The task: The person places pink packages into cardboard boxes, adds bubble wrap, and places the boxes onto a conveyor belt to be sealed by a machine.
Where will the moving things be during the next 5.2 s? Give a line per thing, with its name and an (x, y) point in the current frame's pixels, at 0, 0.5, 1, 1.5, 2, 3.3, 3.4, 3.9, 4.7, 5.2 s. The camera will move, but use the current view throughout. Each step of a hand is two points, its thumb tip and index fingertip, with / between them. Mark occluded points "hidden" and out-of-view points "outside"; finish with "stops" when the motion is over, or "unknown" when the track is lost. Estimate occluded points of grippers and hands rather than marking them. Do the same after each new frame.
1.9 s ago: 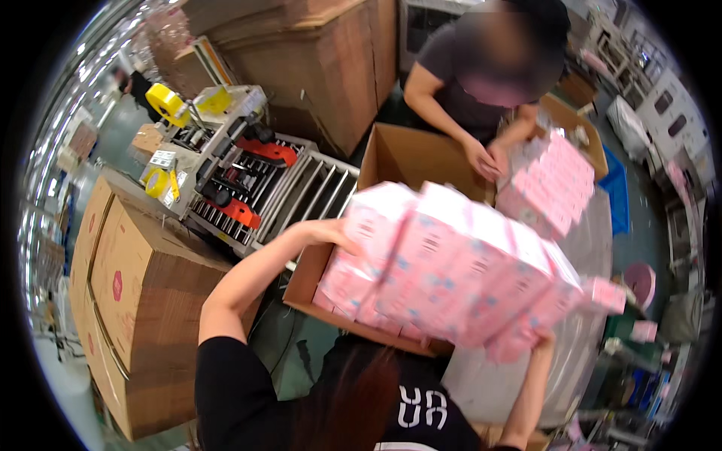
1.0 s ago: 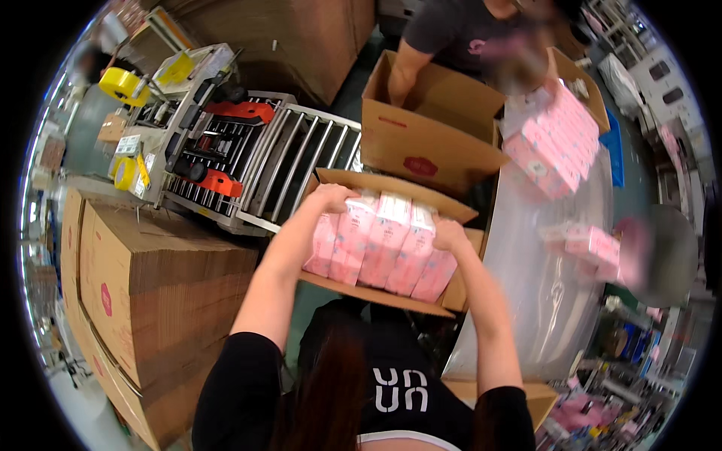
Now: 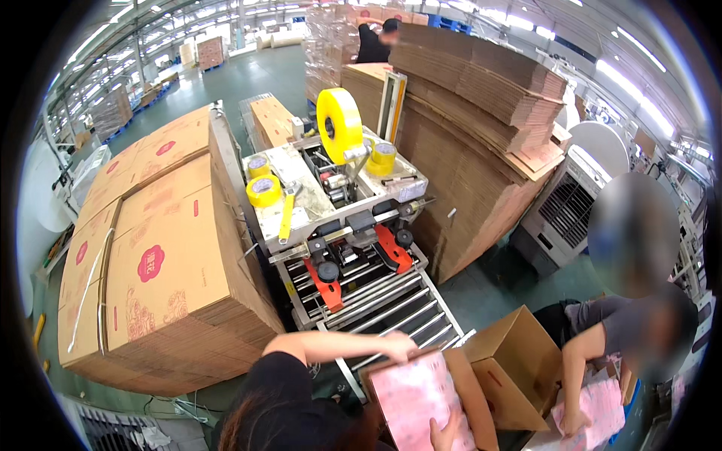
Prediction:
bunch of pink tissue packages: (420, 404) (407, 369) (411, 374) hidden hidden hidden hidden hidden hidden hidden
brown cardboard box: (434, 400) (421, 356) (401, 355) (395, 303) (357, 270) (357, 270) (357, 270) hidden hidden hidden
brown cardboard box: hidden hidden hidden hidden hidden (276, 433) (334, 442) outside outside outside
left hand: (403, 360)/(415, 354) (397, 365)/(412, 346) (407, 348)/(410, 344) (389, 302)/(397, 296) (327, 284)/(333, 278) unknown
right hand: (435, 420)/(456, 410) (367, 419)/(381, 408) (420, 418)/(419, 419) (421, 383)/(418, 376) (393, 370)/(391, 367) outside outside outside outside outside

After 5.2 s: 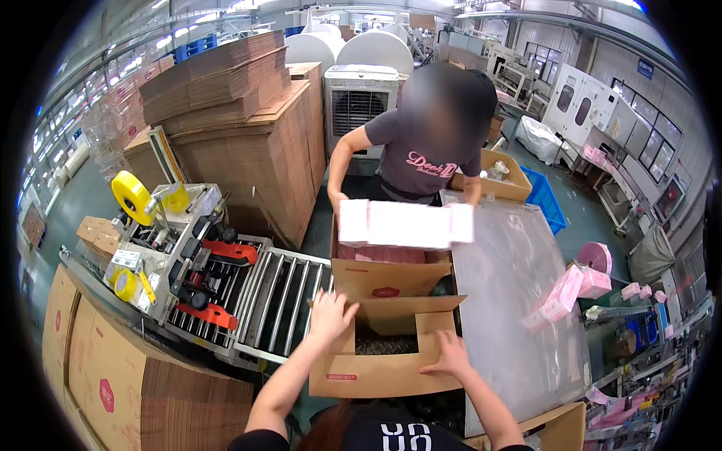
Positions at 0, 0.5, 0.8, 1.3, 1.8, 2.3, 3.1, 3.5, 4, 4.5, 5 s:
brown cardboard box: (386, 347) (328, 346) (321, 336) (386, 338) (394, 336) stops
small clear plastic wrap piece: hidden hidden hidden hidden hidden hidden outside (522, 425) hidden hidden hidden
bunch of pink tissue packages: hidden hidden hidden hidden hidden hidden hidden hidden hidden (525, 303) (536, 344)
left hand: (354, 307)/(346, 300) (233, 314)/(242, 315) (233, 332)/(230, 312) (301, 342)/(298, 322) (321, 334)/(318, 336) (365, 365)/(373, 346) (376, 375)/(383, 376) (422, 362)/(430, 362) (472, 316)/(479, 313) (496, 299)/(490, 277) (508, 329)/(512, 323)
right hand: (425, 368)/(441, 335) (406, 363)/(407, 368) (365, 370)/(360, 342) (434, 359)/(433, 346) (447, 353)/(441, 354) outside/(493, 450) outside (523, 433)/(523, 429) (433, 341)/(431, 331) (532, 308)/(535, 289) (558, 336)/(577, 325)

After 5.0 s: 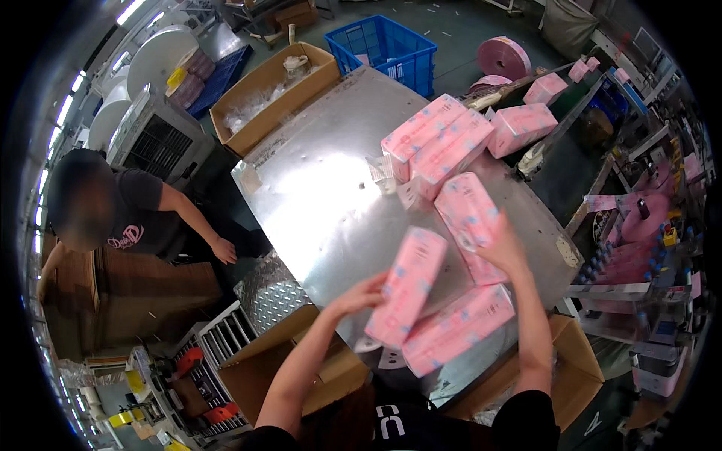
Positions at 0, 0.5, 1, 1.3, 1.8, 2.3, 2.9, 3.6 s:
bunch of pink tissue packages: (446, 288) (472, 327) (446, 311) (449, 322) (418, 324) (397, 317) (279, 339) (306, 384)
left hand: (385, 302)/(395, 274) (407, 207)/(393, 169) (360, 254)/(348, 211) (358, 297)/(349, 254) (345, 306)/(347, 293) (353, 322)/(367, 318) (231, 378)/(235, 353) (324, 410)/(299, 383)
right hand: (478, 248)/(505, 208) (547, 304)/(572, 286) (419, 251)/(405, 218) (522, 320)/(562, 310) (487, 315)/(537, 295) (416, 222)/(432, 192) (423, 304)/(403, 275) (361, 378)/(330, 356)

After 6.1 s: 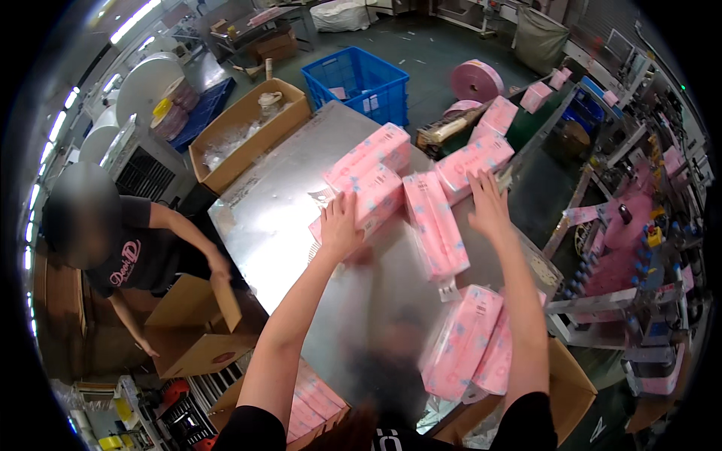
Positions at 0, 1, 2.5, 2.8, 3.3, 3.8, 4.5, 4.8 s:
brown cardboard box: (288, 406) (288, 406) (288, 406) (288, 406) (282, 416) (254, 406) (199, 420) (190, 424)
bunch of pink tissue packages: (446, 265) (425, 344) (281, 438) (279, 405) (288, 410) (269, 402) (220, 413) (206, 404)
left hand: (367, 231)/(358, 193) (347, 332)/(346, 316) outside (250, 419)/(245, 399) (277, 439)/(267, 427) (229, 426)/(216, 406) (221, 416)/(217, 406) (173, 394)/(171, 390)
right hand: (475, 213)/(473, 175) (519, 332)/(509, 329) (341, 434)/(308, 411) (307, 378)/(283, 362) (316, 387)/(307, 379) (267, 388)/(267, 368) (254, 446)/(244, 421) (245, 412)/(235, 382)

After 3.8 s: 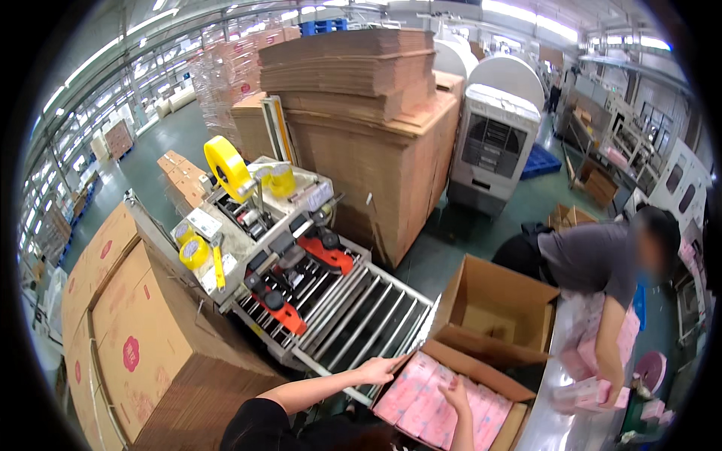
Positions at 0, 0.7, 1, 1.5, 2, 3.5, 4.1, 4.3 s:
brown cardboard box: (451, 400) (365, 331) (362, 327) (347, 322) (300, 278) outside hidden hidden
bunch of pink tissue packages: (442, 404) (367, 344) (380, 329) hidden hidden hidden hidden hidden
brown cardboard box: hidden hidden hidden hidden hidden outside (410, 426) (412, 414)
left hand: (389, 376)/(404, 352) (355, 341)/(361, 331) (382, 288)/(381, 283) (349, 322)/(354, 310) (301, 281)/(305, 274) outside (317, 354)/(313, 348) (382, 405)/(383, 386)
right hand: (436, 388)/(451, 377) (367, 405)/(382, 379) (391, 374)/(423, 354) (395, 380)/(397, 379) (359, 340)/(359, 336) outside/(415, 439) (503, 432)/(511, 425) (506, 420)/(524, 402)

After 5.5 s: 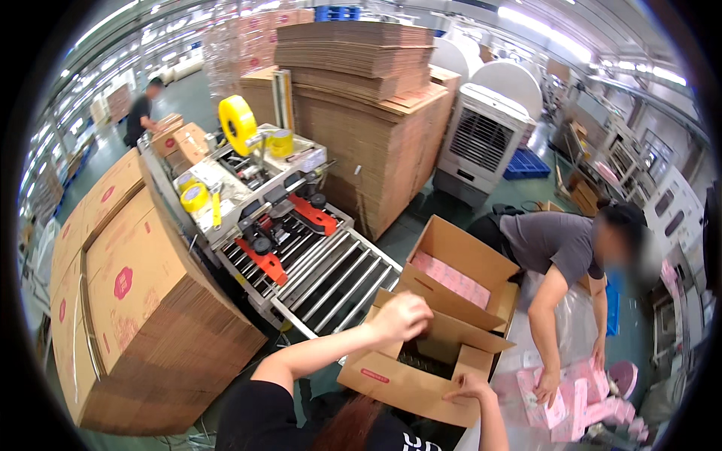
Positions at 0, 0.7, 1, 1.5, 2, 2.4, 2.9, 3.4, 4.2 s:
brown cardboard box: (426, 359) (387, 332) (420, 354) (447, 365) (424, 367) (437, 380) (484, 412) stops
left hand: (424, 329)/(428, 316) (282, 273)/(289, 274) (294, 299)/(298, 287) (330, 318)/(340, 300) (321, 308)/(324, 310) (370, 334)/(363, 330) (406, 391)/(424, 390) (395, 391)/(403, 395) (416, 397)/(424, 400)
right hand: (449, 404)/(459, 386) (412, 374)/(406, 372) (384, 390)/(383, 367) (442, 395)/(445, 386) (430, 396)/(456, 387) outside outside outside outside

